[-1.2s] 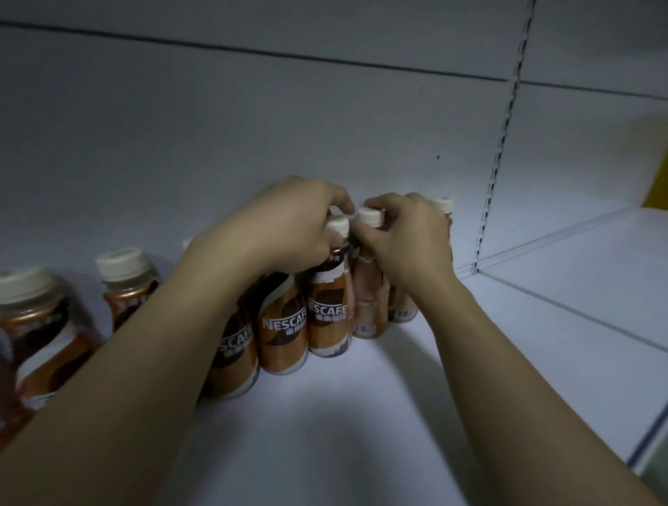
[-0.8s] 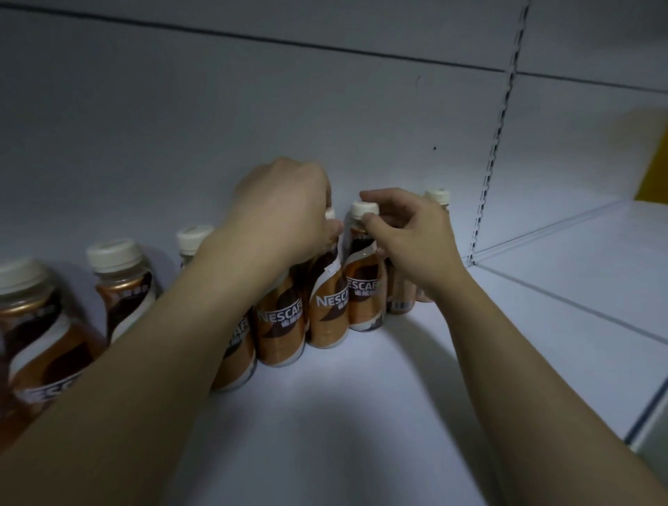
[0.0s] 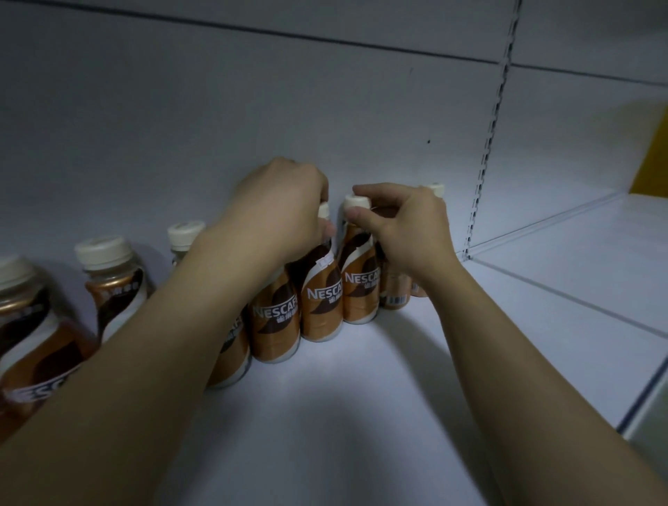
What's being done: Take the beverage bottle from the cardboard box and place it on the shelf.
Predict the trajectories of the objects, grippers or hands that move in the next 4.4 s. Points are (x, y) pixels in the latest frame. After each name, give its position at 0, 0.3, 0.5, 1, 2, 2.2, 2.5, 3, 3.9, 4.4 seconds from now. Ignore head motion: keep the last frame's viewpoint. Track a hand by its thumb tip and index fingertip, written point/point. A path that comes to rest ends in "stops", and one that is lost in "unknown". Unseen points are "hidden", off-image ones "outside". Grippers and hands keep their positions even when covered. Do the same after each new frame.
Nescafe coffee bottle with white cap: (320, 278) (343, 295) stops
Nescafe coffee bottle with white cap: (395, 276) (395, 276) (395, 276) (403, 250) (407, 258) (406, 260) (402, 256) (399, 257) (402, 248) (402, 248)
Nescafe coffee bottle with white cap: (432, 203) (432, 203) (432, 203) (432, 240) (432, 242) (433, 242) (432, 240) (428, 241) (442, 222) (442, 222)
left hand: (334, 223)/(323, 197) (358, 218)/(345, 166) (409, 200)/(402, 151) (406, 206)/(413, 188) (424, 220)/(421, 194) (414, 212)/(412, 191) (401, 205)/(401, 183) (400, 207)/(395, 190) (322, 233)/(306, 183) (319, 253)/(299, 199)
right hand: (352, 205)/(357, 183) (396, 157)/(404, 135) (442, 148)/(450, 133) (416, 193)/(430, 172) (426, 202)/(431, 183) (428, 204)/(433, 189) (424, 221)/(425, 216) (431, 223)/(423, 219) (371, 255)/(399, 230) (354, 269)/(378, 262)

